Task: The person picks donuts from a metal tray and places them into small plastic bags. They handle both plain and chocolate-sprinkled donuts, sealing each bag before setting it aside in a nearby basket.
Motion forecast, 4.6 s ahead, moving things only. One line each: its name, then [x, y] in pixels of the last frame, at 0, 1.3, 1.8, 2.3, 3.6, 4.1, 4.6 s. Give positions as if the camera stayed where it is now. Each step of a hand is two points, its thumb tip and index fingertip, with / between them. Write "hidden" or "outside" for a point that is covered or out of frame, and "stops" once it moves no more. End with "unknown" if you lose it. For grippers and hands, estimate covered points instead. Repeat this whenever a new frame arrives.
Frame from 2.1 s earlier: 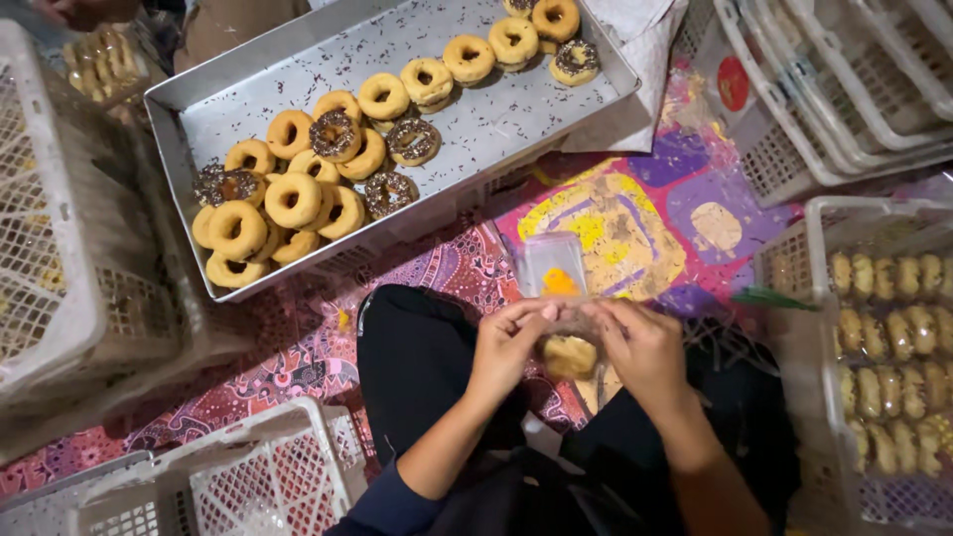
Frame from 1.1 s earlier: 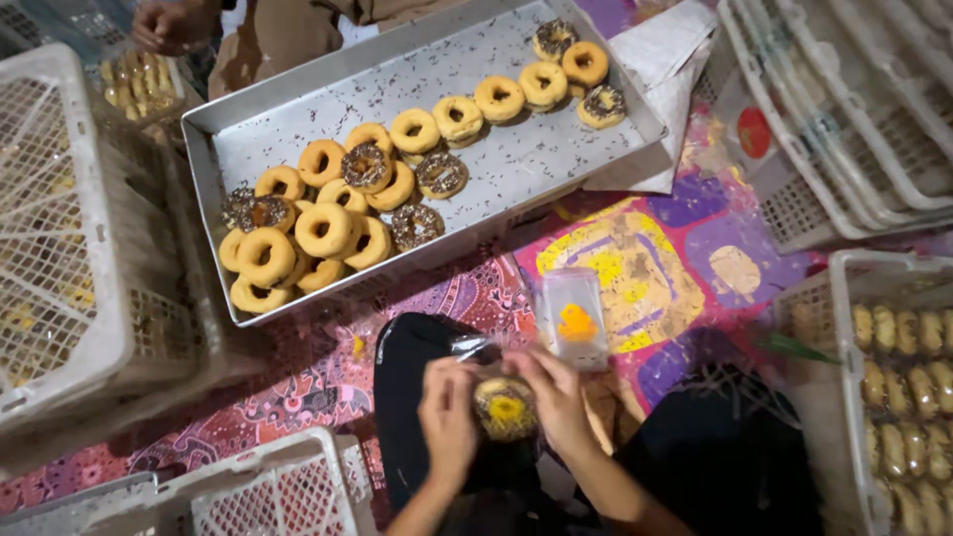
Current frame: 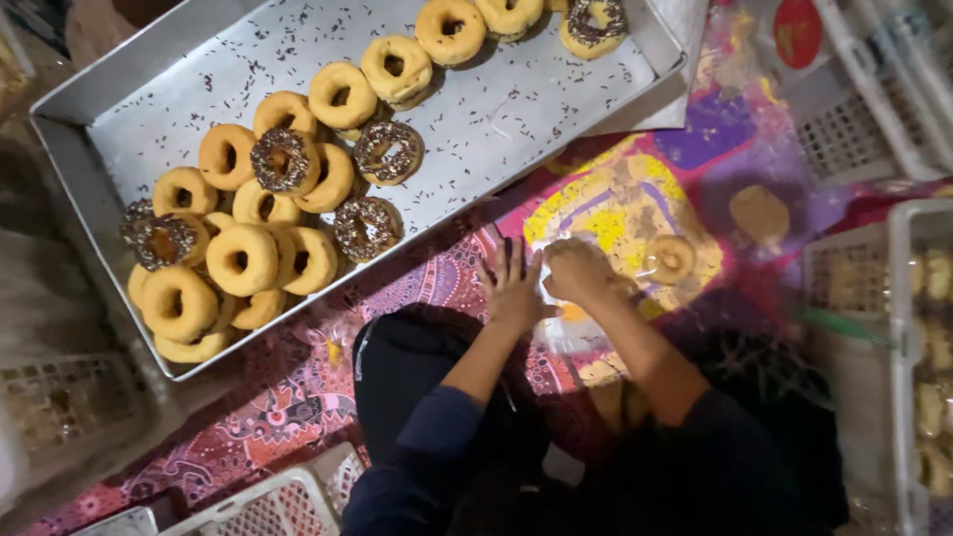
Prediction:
chocolate-sprinkled donut: [389, 152] [399, 143] [553, 318] [573, 363] [560, 511] [477, 428] [422, 418]
small clear plastic bag: [563, 290] [430, 283] [532, 305] [571, 351] [561, 503] [477, 419] [424, 417]
left hand: [560, 314]/[539, 250] [401, 275]/[422, 257] [513, 299]/[523, 283] [546, 350]/[549, 330] [563, 495]/[571, 494] [430, 429]/[442, 422] [402, 446]/[399, 424]
right hand: [553, 277]/[544, 263] [396, 189]/[403, 78] [558, 379]/[622, 290] [602, 390]/[594, 374] [649, 400]/[648, 366] [498, 399]/[485, 393] [455, 419]/[463, 397]

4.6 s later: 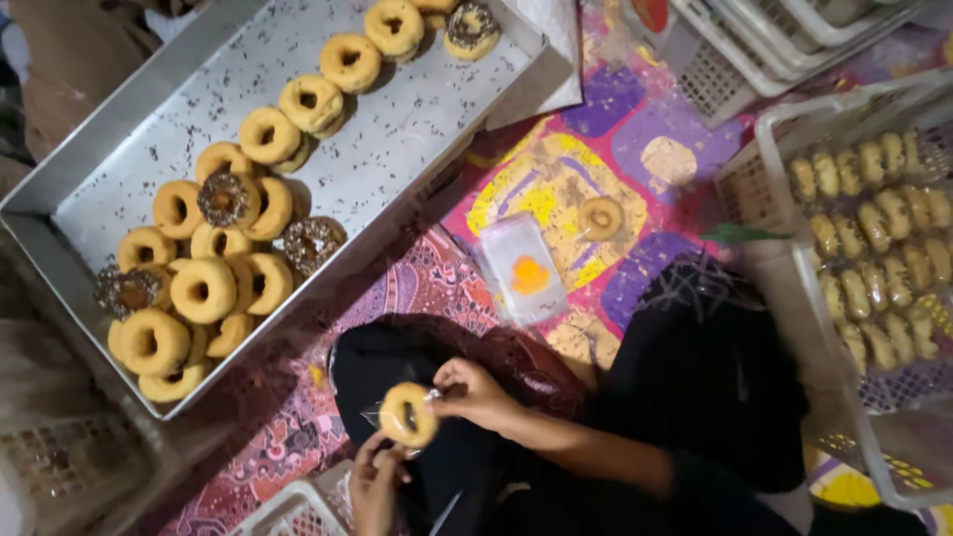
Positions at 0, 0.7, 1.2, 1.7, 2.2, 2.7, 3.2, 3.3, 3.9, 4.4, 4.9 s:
chocolate-sprinkled donut: [408, 415] [608, 219] stops
chocolate-sprinkled donut: [393, 25] [393, 25] [393, 25] [393, 25] [411, 25] [528, 308] [544, 336] [538, 311] [578, 391] [566, 488] [467, 417]
small clear plastic bag: [410, 414] [608, 219] stops
small clear plastic bag: hidden [520, 278] [527, 268] [447, 256] [433, 244] [509, 272] [535, 312] [539, 301] [571, 364] [565, 473] [465, 404]
left hand: [395, 447]/[391, 429] [520, 291]/[491, 231] [523, 287]/[490, 229] [427, 247]/[450, 237] [416, 237]/[430, 230] [496, 263]/[484, 236] [545, 317]/[524, 269] [548, 319]/[542, 282] [543, 344]/[547, 315] [560, 451]/[579, 448] [417, 398]/[431, 394]
right hand: [432, 404]/[437, 384] [512, 246]/[499, 231] [500, 260]/[503, 252] [475, 285]/[457, 259] [436, 42]/[440, 32] [562, 307]/[543, 292] [579, 345]/[574, 291] [573, 336]/[583, 283] [579, 330]/[574, 316] [668, 312]/[653, 287] [474, 366]/[462, 371]

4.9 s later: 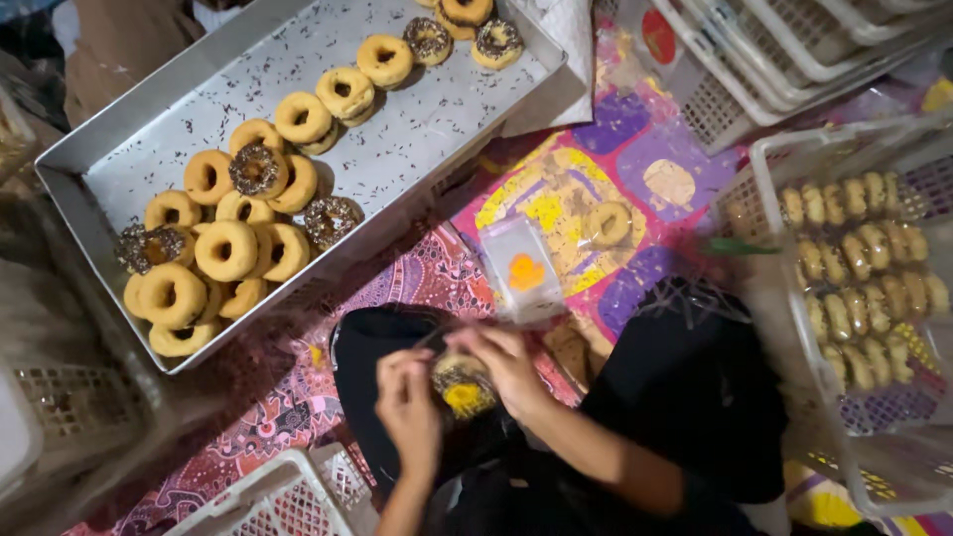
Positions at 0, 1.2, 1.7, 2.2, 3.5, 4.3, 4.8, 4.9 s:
chocolate-sprinkled donut: [463, 387] [609, 225] outside hidden hidden hidden hidden hidden
chocolate-sprinkled donut: [384, 60] [384, 60] [384, 60] [384, 60] [384, 56] [532, 297] [554, 348] [548, 380]
small clear plastic bag: [462, 377] [609, 225] outside hidden hidden hidden hidden hidden
small clear plastic bag: hidden hidden hidden [516, 249] [428, 230] [511, 268] [545, 337] [546, 368]
left hand: [416, 367]/[429, 365] [438, 392]/[441, 376] [452, 360]/[454, 350] [479, 290]/[469, 275] [414, 233]/[436, 229] [523, 268]/[526, 260] [531, 330]/[533, 310] [531, 337]/[542, 326]
right hand: [472, 341]/[460, 347] [603, 230]/[618, 204] [952, 360]/outside unknown

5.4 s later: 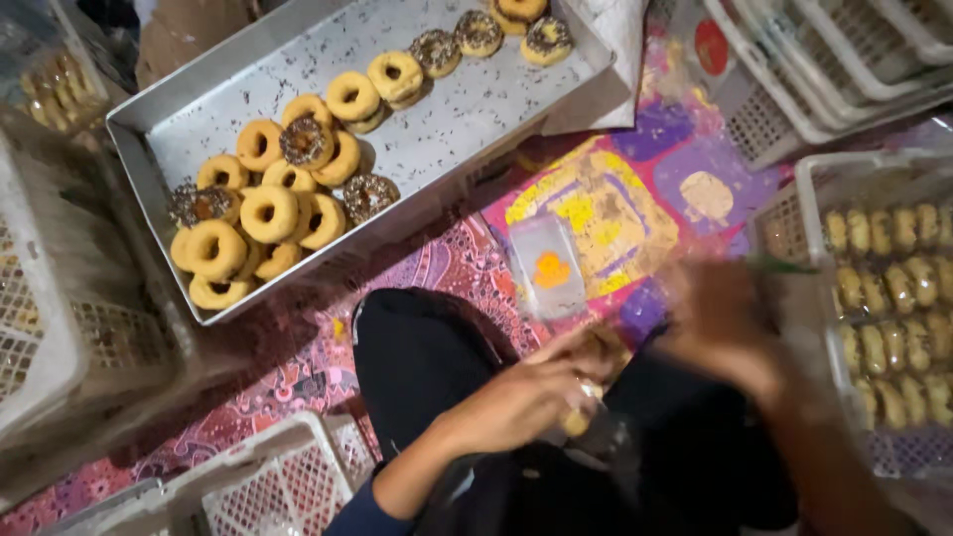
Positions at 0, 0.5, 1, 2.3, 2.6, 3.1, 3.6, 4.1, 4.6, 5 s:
chocolate-sprinkled donut: [578, 412] [460, 346] [488, 314] hidden hidden [618, 221] stops
chocolate-sprinkled donut: [395, 74] [395, 74] [395, 74] [387, 49] [458, 72] [557, 282] [567, 279] [570, 383] [525, 397] [418, 363]
small clear plastic bag: [581, 406] [451, 335] [483, 307] hidden hidden [618, 221] stops
small clear plastic bag: hidden hidden [543, 242] [460, 202] [468, 200] [541, 240] [567, 272] [582, 368] [526, 382] [418, 362]
left hand: [571, 382]/[577, 381] [414, 344]/[421, 340] [436, 343]/[433, 330] [450, 200]/[467, 199] [455, 195]/[474, 194] [532, 229]/[536, 210] [567, 291]/[538, 247] [558, 358]/[573, 357] [489, 331]/[521, 326] [407, 383]/[408, 379]
right hand: [616, 370]/[598, 310] [467, 323]/[460, 326] [504, 309]/[512, 289] [398, 70]/[388, 50] [450, 80]/[448, 70] [578, 268]/[560, 245] [585, 298]/[585, 284] [637, 323]/[638, 317] [518, 362]/[514, 353] [441, 355]/[447, 347]

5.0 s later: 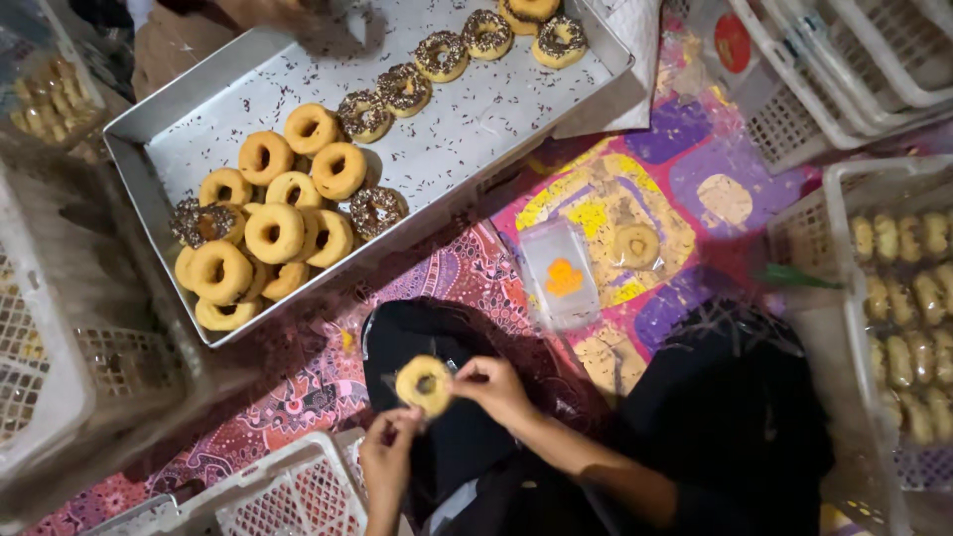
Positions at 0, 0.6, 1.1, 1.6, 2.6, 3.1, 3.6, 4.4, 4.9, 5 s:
chocolate-sprinkled donut: [424, 386] [550, 300] [640, 238] [640, 238] [640, 238] [640, 238] [640, 238] [640, 238] [723, 266] [743, 273]
chocolate-sprinkled donut: [560, 42] [560, 42] [560, 42] [554, 37] [572, 262] [599, 341] [582, 425] [434, 376] [641, 230] [640, 234]
small clear plastic bag: [424, 386] [550, 299] [640, 238] [640, 238] [640, 238] [640, 238] [640, 238] [640, 238] [723, 266] [743, 273]
small clear plastic bag: hidden [552, 257] [550, 256] [467, 229] [568, 251] [602, 330] [590, 429] [432, 376] [645, 227] [646, 230]
left hand: [414, 409]/[415, 404] [538, 267]/[522, 242] [533, 258]/[493, 215] [452, 218]/[472, 212] [576, 254]/[583, 244] [586, 308]/[593, 296] [593, 402]/[611, 404] [426, 399]/[421, 384] [457, 370]/[458, 350] [456, 370]/[458, 350]
right hand: [449, 380]/[454, 371] [610, 233]/[616, 211] [538, 253]/[539, 243] [533, 64]/[572, 20] [578, 298]/[651, 226] [629, 306]/[622, 290] [700, 352]/[691, 307] [455, 373]/[467, 363] [633, 234]/[644, 214] [633, 237]/[638, 219]

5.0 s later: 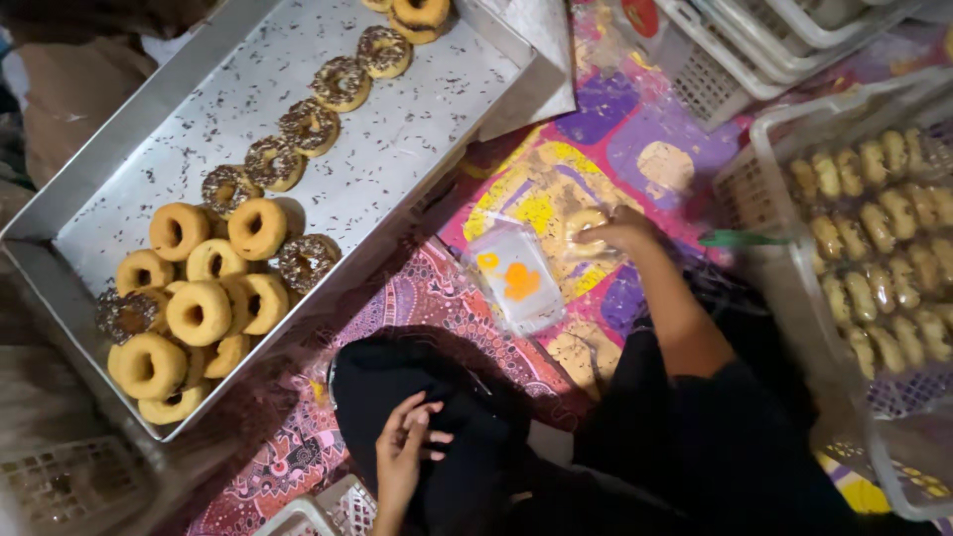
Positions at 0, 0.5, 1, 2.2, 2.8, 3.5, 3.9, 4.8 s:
chocolate-sprinkled donut: [685, 261] [821, 293] hidden hidden hidden hidden hidden hidden
chocolate-sprinkled donut: [588, 229] [810, 270] hidden hidden hidden hidden hidden hidden
chocolate-sprinkled donut: [420, 7] [420, 7] [420, 7] [420, 7] [420, 7] [420, 7] [428, 9] [548, 326]
small clear plastic bag: [685, 261] [821, 293] hidden hidden hidden hidden hidden hidden
small clear plastic bag: [588, 229] [830, 270] hidden hidden hidden hidden hidden hidden
small clear plastic bag: hidden hidden hidden [511, 278] [503, 283] [436, 264] [434, 248] [490, 288]
left hand: [417, 415]/[418, 392] [404, 392]/[404, 373] [408, 389]/[407, 370] [475, 283]/[454, 257] [496, 306]/[471, 256] [418, 259]/[437, 247] [416, 252]/[439, 248] [479, 294]/[492, 277]
right hand: [577, 238]/[581, 218] [790, 330]/[861, 254] [858, 402]/[904, 353] [666, 318]/[675, 295] [521, 287]/[511, 258] [453, 320]/[443, 287] [425, 26]/[416, 13] [572, 343]/[551, 319]

